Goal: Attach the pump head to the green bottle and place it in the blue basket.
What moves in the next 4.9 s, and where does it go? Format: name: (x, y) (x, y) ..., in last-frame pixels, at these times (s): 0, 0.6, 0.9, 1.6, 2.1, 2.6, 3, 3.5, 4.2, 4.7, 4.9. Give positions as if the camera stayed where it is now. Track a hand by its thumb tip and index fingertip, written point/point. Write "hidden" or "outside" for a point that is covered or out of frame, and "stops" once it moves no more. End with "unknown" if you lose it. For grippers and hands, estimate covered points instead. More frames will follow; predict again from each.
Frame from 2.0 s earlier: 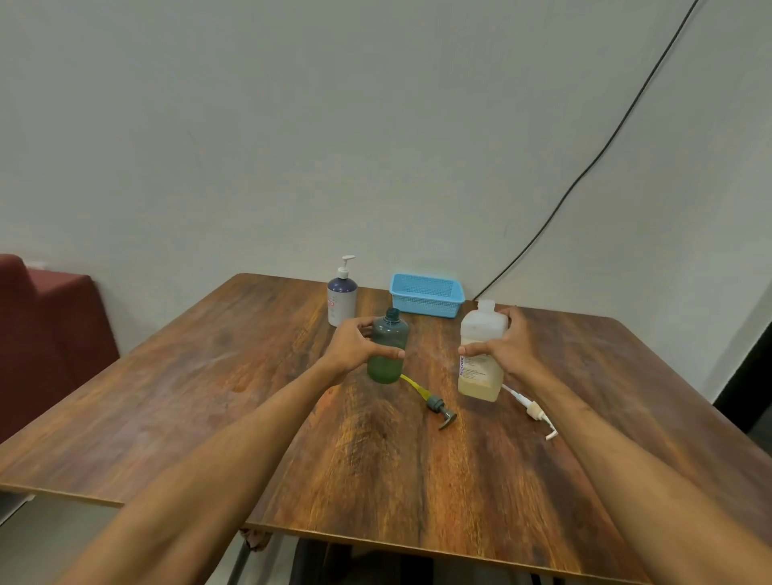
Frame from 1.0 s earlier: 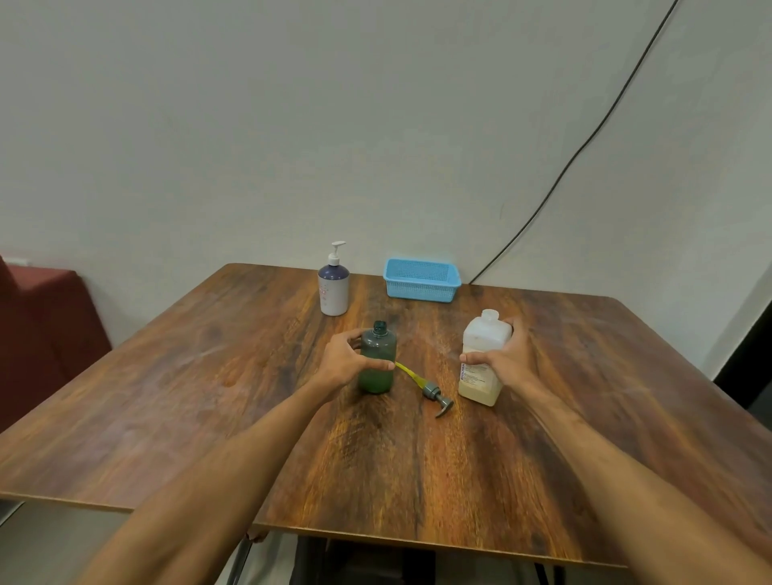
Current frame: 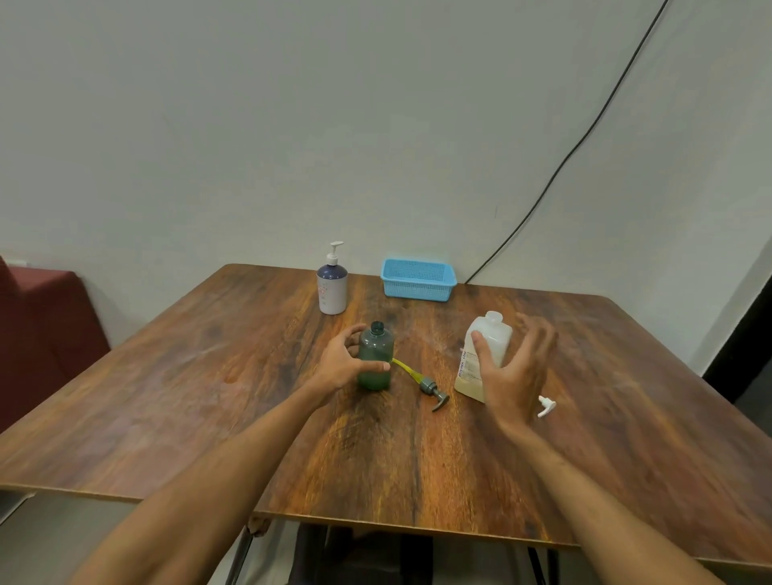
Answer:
dark green pump head with yellow tube: (428, 386) (417, 375) (425, 358) (432, 278) (407, 279) (383, 301) (375, 317) (376, 324) (374, 315) stops
right hand: (474, 335)/(516, 318) (423, 382)/(419, 381) (422, 365)/(422, 357) (428, 294)/(423, 274) (411, 293)/(400, 280) (392, 311)/(381, 304) (382, 319)/(369, 316) (355, 324)/(369, 301) (370, 335)/(377, 321) (364, 332)/(376, 309) (374, 332)/(375, 312)

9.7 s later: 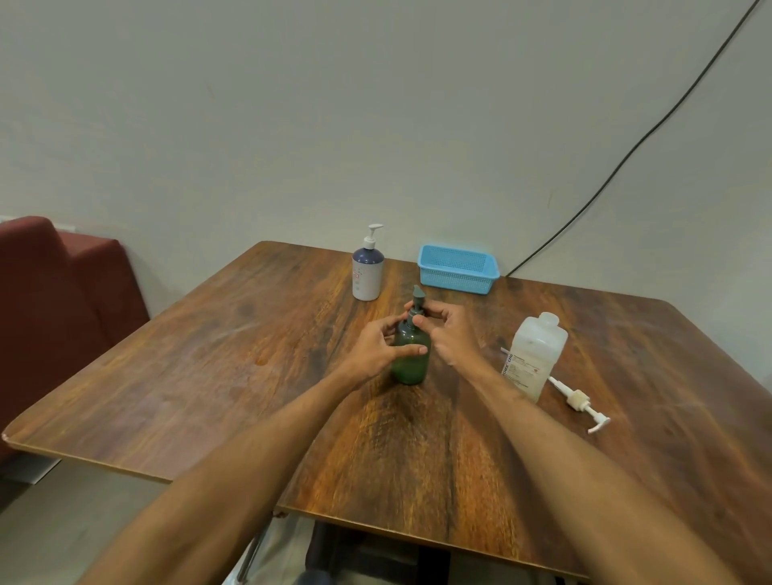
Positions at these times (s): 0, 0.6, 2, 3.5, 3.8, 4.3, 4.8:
green translucent bottle: (411, 352) (410, 352) (415, 337) (443, 245) (442, 252) (440, 264) (440, 279)
dark green pump head with yellow tube: (417, 304) (420, 305) (424, 293) (449, 215) (448, 225) (447, 238) (448, 251)
blue plastic basket: (458, 270) (458, 270) (458, 270) (458, 270) (458, 270) (455, 279) (456, 293)
left hand: (423, 352)/(413, 322) (428, 354)/(409, 318) (416, 344)/(410, 310) (440, 250)/(439, 231) (438, 260)/(438, 242) (435, 269)/(434, 255) (437, 286)/(433, 271)
right hand: (414, 319)/(407, 307) (413, 315)/(410, 299) (415, 342)/(424, 304) (447, 243)/(449, 228) (446, 253)/(447, 238) (443, 263)/(443, 251) (438, 278)/(440, 271)

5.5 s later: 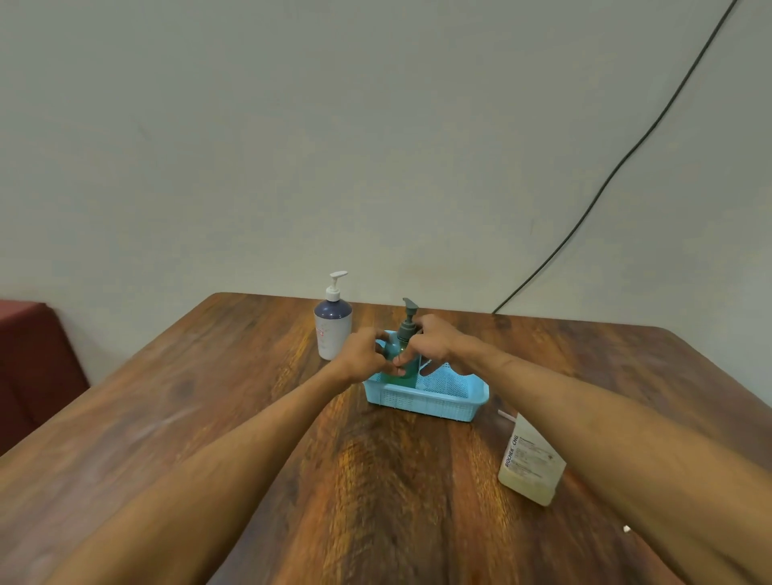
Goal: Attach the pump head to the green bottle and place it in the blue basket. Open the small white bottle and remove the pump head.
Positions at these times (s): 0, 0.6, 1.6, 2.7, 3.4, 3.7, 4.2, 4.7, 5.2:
left hand: (402, 375)/(390, 347) (393, 386)/(374, 337) (407, 389)/(377, 351) (391, 390)/(365, 346) (488, 501)/(469, 449) (540, 543)/(523, 489) (482, 496)/(465, 451) (341, 366)/(328, 343) (346, 325)/(312, 295)
right hand: (399, 364)/(400, 344) (394, 369)/(398, 346) (386, 370)/(406, 344) (407, 386)/(428, 351) (545, 514)/(558, 483) (604, 553)/(616, 525) (564, 527)/(573, 496) (419, 453)/(425, 432) (370, 392)/(372, 373)

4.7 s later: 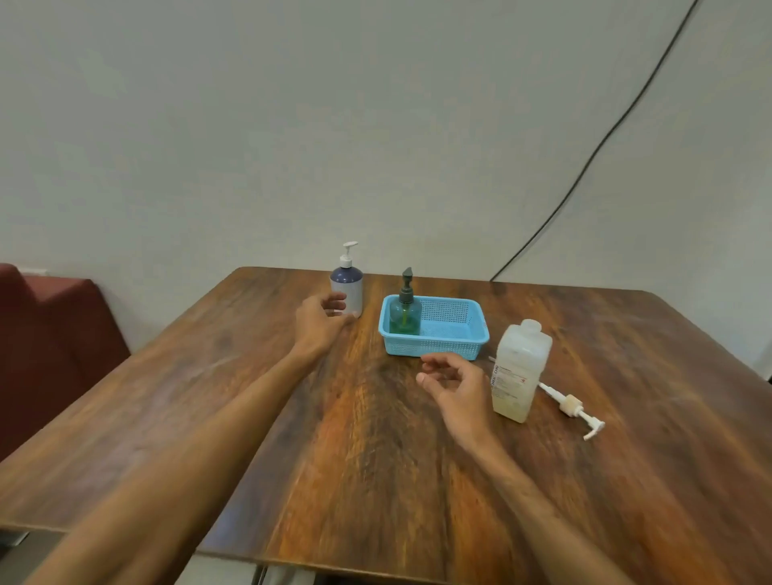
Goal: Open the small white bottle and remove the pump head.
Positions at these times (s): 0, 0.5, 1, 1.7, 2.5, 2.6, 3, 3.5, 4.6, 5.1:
small white bottle with purple top: (347, 291) (347, 292) (349, 304) (390, 389) (413, 408) (412, 407) (407, 402) (399, 389) stops
small white pump head: (346, 257) (346, 257) (345, 267) (401, 338) (419, 352) (420, 346) (437, 313) (489, 291) (470, 426) (470, 430)
left hand: (355, 315)/(344, 298) (358, 287)/(328, 263) (362, 301)/(340, 276) (416, 389)/(395, 342) (437, 409)/(420, 363) (437, 408)/(418, 361) (431, 404)/(410, 354) (423, 389)/(400, 343) (424, 395)/(400, 345) (425, 400)/(392, 341)
right hand: (418, 375)/(422, 358) (379, 335)/(381, 320) (381, 324)/(386, 307) (388, 350)/(411, 339) (399, 367)/(414, 354) (404, 358)/(414, 346) (421, 324)/(430, 316) (474, 291)/(482, 290) (457, 431)/(469, 421) (450, 426)/(472, 423)

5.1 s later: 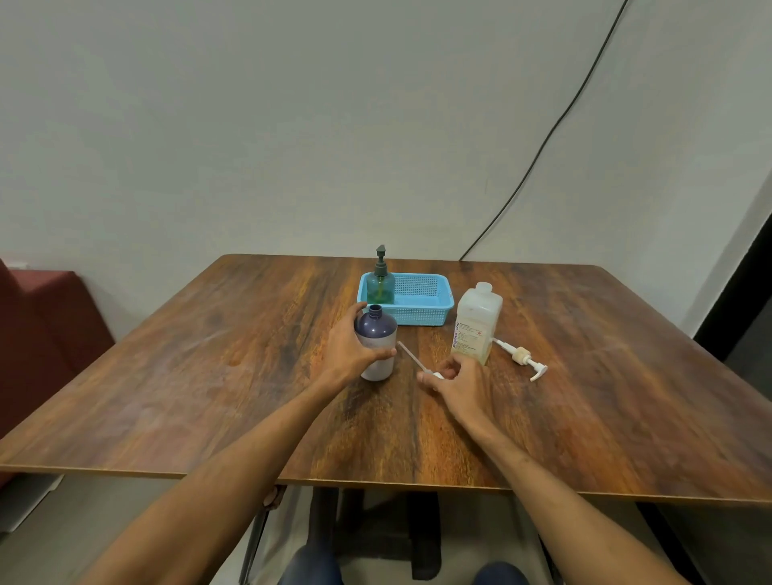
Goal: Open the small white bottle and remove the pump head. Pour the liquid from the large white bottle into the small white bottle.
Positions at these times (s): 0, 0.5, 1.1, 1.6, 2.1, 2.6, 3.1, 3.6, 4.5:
large white rectangular bottle: (476, 323) (476, 323) (472, 313) (445, 286) (441, 281) (440, 284) (435, 286) stops
small white bottle with purple top: (376, 344) (376, 344) (382, 343) (388, 323) (391, 323) (389, 326) (389, 331) stops
left hand: (397, 352)/(368, 305) (400, 353)/(364, 306) (401, 350)/(376, 312) (412, 328)/(387, 290) (413, 329)/(393, 289) (409, 333)/(392, 292) (410, 337)/(395, 298) stops
right hand: (419, 373)/(437, 370) (464, 335)/(510, 311) (458, 326)/(491, 301) (441, 319)/(455, 275) (445, 311)/(451, 260) (447, 313)/(451, 261) (450, 312)/(448, 261) stops

